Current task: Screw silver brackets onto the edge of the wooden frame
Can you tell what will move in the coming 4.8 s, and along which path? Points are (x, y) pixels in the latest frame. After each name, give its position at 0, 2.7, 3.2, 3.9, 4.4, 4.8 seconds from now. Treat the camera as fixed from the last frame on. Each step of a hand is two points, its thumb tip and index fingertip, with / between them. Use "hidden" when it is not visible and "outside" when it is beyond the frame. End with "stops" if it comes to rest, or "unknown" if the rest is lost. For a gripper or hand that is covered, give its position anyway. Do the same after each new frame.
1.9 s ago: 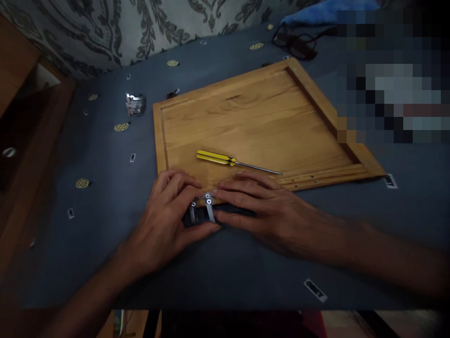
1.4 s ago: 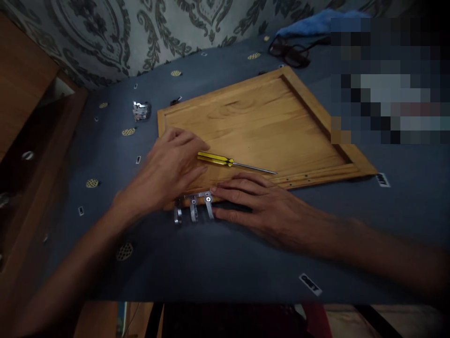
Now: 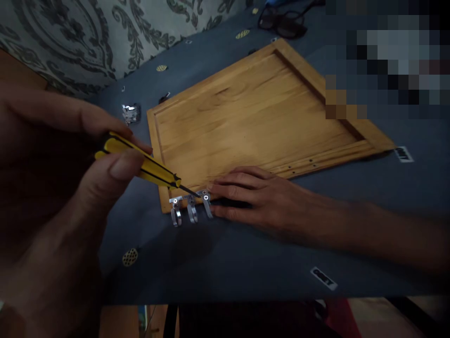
yellow and black screwdriver: hidden hidden hidden (170, 182) (165, 175) (160, 177)

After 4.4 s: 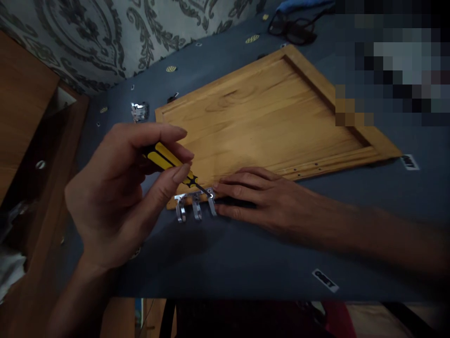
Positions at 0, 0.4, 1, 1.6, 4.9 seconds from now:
yellow and black screwdriver: (179, 169) (170, 171) (168, 171) (171, 174) hidden
left hand: (185, 163)/(191, 130) (185, 166)/(188, 133) (182, 165)/(187, 134) (192, 171)/(192, 141) unknown

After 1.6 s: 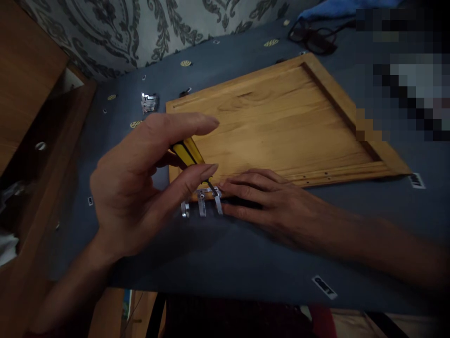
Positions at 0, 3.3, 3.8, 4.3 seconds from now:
yellow and black screwdriver: (196, 164) hidden hidden (207, 165)

